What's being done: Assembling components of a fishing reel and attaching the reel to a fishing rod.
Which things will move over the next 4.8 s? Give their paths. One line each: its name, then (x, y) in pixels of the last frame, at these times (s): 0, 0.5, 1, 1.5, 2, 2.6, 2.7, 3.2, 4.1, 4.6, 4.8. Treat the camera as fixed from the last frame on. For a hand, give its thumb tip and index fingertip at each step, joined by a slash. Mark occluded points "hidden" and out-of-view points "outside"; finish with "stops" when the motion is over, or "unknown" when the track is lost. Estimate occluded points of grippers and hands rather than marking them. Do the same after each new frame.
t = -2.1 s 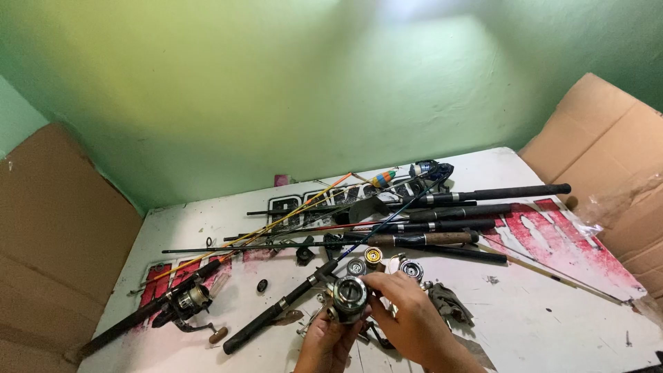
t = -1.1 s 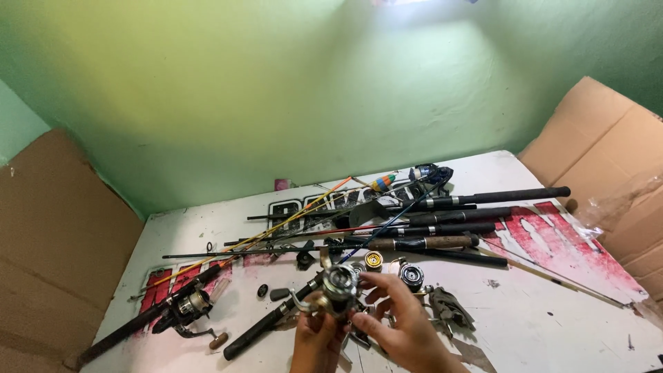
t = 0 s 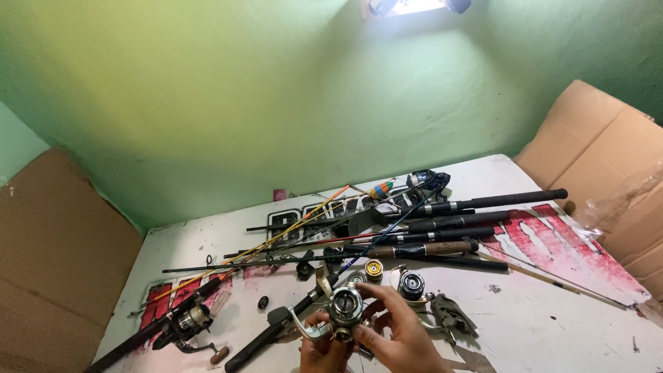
silver and gold spinning reel: (344, 309) (347, 308) (353, 306) (340, 282) (363, 297) (351, 288) (354, 288) (326, 313) (328, 347) (354, 346) (348, 345)
crumpled grey-green rag: (453, 315) (453, 315) (453, 315) (453, 315) (453, 315) (453, 315) (453, 315) (450, 311) (446, 303) (376, 317) (375, 321)
left hand: (342, 336)/(327, 317) (344, 334)/(328, 313) (352, 332)/(337, 312) (338, 316)/(326, 298) (361, 320)/(341, 303) (351, 312)/(334, 299) (351, 314)/(335, 300) (333, 334)/(314, 318) (311, 363)/(322, 336) (334, 344)/(344, 323) (329, 344)/(335, 325)
right hand: (352, 329)/(353, 285) (354, 328)/(357, 290) (360, 326)/(361, 295) (374, 333)/(374, 340) (344, 340)/(358, 267) (358, 320)/(366, 269) (358, 320)/(368, 266) (416, 324)/(415, 314) (452, 310)/(450, 285) (376, 335)/(366, 310) (370, 336)/(362, 315)

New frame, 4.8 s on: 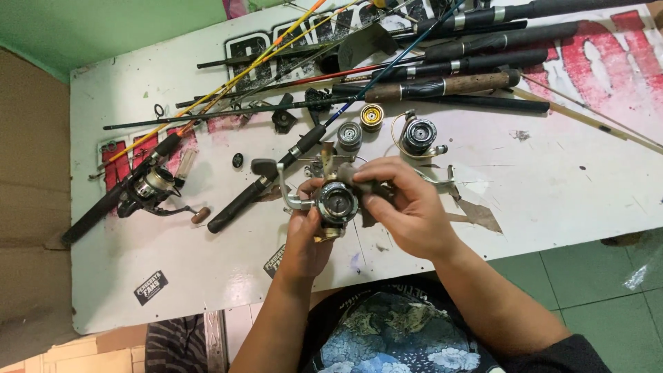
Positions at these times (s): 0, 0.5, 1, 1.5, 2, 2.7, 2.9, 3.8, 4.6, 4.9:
silver and gold spinning reel: (336, 205) (327, 205) (325, 202) (324, 200) (291, 202) (270, 211) (271, 216) (299, 199) (339, 203) (328, 189)
crumpled grey-green rag: (370, 186) (372, 200) (359, 195) (365, 191) (447, 173) (460, 166) (435, 176) (470, 173) stops
dark brown flat tool: (426, 224) (426, 224) (426, 224) (426, 224) (426, 224) (426, 224) (426, 224) (437, 196) (361, 198) (404, 163)
left hand: (312, 208)/(321, 181) (332, 215)/(314, 189) (331, 212)/(310, 190) (331, 212)/(309, 190) (268, 204)/(274, 182) (240, 216)/(254, 191) (242, 220)/(257, 194) (272, 206)/(302, 187) (328, 202)/(320, 186) (302, 190)/(318, 184)
right hand: (362, 200)/(353, 177) (360, 210)/(349, 193) (358, 206)/(351, 201) (354, 200)/(350, 197) (425, 170)/(417, 158) (395, 182)/(393, 173) (408, 179)/(408, 166) (433, 208)/(440, 189) (378, 201)/(373, 195) (409, 177)/(408, 151)

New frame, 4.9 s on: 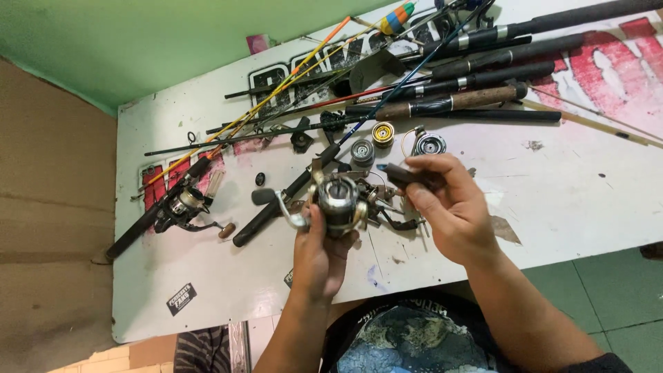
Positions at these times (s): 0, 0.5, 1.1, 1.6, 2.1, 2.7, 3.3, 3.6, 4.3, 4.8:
silver and gold spinning reel: (338, 204) (341, 198) (332, 191) (325, 200) (334, 207) (336, 205) (341, 225) (328, 236) (326, 229) (286, 223)
dark brown flat tool: (407, 177) (387, 199) (348, 211) (397, 198) (384, 216) (362, 208) (389, 195) (399, 196) (428, 183) (470, 175)
left hand: (313, 206)/(329, 199) (322, 211)/(315, 196) (308, 201)/(329, 188) (311, 217)/(326, 193) (331, 228)/(337, 198) (331, 234)/(338, 196) (316, 212)/(360, 215) (313, 239)/(357, 216) (295, 229)/(332, 205) (264, 240)/(285, 207)
right hand: (411, 190)/(408, 166) (375, 209)/(374, 188) (363, 216)/(360, 210) (399, 206)/(409, 201) (371, 220)/(371, 207) (367, 234)/(360, 232) (404, 206)/(388, 180) (377, 217)/(367, 182) (403, 197)/(400, 165) (474, 184)/(483, 143)

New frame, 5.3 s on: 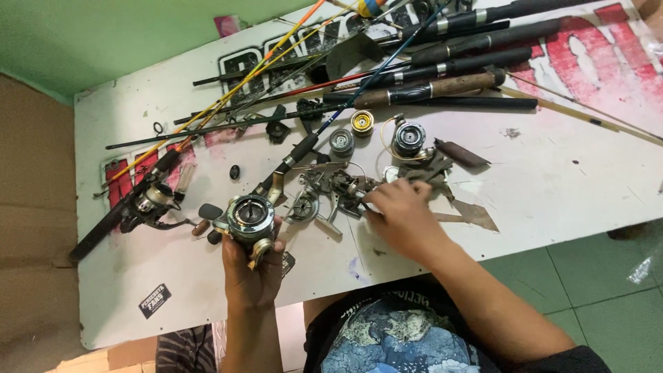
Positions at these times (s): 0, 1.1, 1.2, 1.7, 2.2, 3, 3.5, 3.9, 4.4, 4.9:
silver and gold spinning reel: (251, 220) (249, 227) (251, 226) (205, 239) (200, 242) (199, 249) (209, 241) (260, 226) (326, 206) (340, 206)
small black drag knob: (234, 172) (234, 172) (234, 172) (234, 172) (234, 172) (244, 172) (250, 172) (344, 165) (384, 190) (367, 199)
left hand: (227, 242)/(240, 206) (225, 248)/(236, 204) (229, 252)/(234, 204) (179, 263)/(198, 216) (177, 264)/(194, 225) (184, 278)/(181, 242) (191, 271)/(191, 234) (232, 260)/(243, 201) (312, 227)/(313, 187) (336, 222)/(332, 182)
right hand: (366, 211)/(363, 201) (375, 210)/(369, 200) (374, 207)/(370, 198) (395, 184)/(392, 178) (402, 184)/(398, 175) (247, 186)/(242, 187) (243, 174)/(244, 174) (354, 170)/(343, 153) (377, 210)/(379, 183) (362, 216)/(356, 189)

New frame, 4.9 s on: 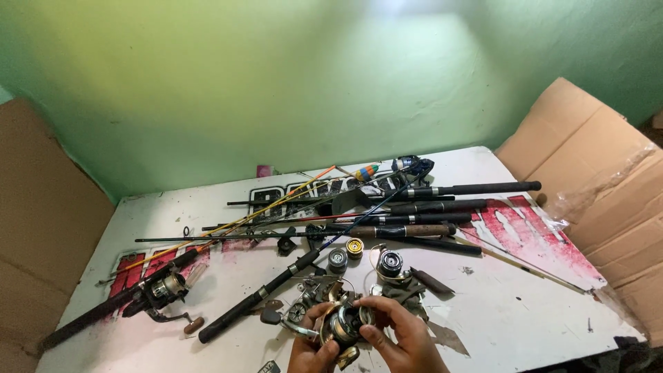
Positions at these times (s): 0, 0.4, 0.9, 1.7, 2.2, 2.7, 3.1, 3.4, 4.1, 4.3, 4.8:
small black drag knob: (367, 316) (369, 315) (369, 314) (370, 314) (367, 310) (365, 306) (364, 310) (359, 315) (354, 321) (351, 321) (354, 315)
right hand: (364, 330)/(359, 306) (373, 325)/(367, 308) (366, 327)/(366, 308) (370, 328)/(365, 307) (367, 325)/(363, 305) (366, 321)/(363, 302) (368, 319)/(363, 303) (369, 324)/(360, 308) (371, 335)/(353, 314) (373, 331)/(352, 319) (366, 327)/(350, 304)

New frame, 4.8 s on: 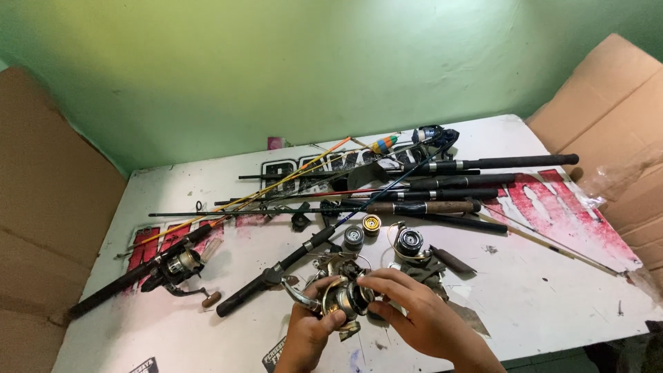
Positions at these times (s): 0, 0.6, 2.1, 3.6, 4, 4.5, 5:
left hand: (342, 316)/(340, 280) (344, 314)/(338, 277) (352, 313)/(339, 268) (357, 315)/(338, 270) (359, 323)/(338, 271) (351, 320)/(334, 270) (350, 320)/(333, 272)
right hand: (376, 307)/(359, 284) (365, 295)/(368, 284) (368, 298)/(363, 261) (365, 292)/(365, 275) (366, 301)/(358, 278) (362, 301)/(356, 274) (361, 301)/(364, 280)

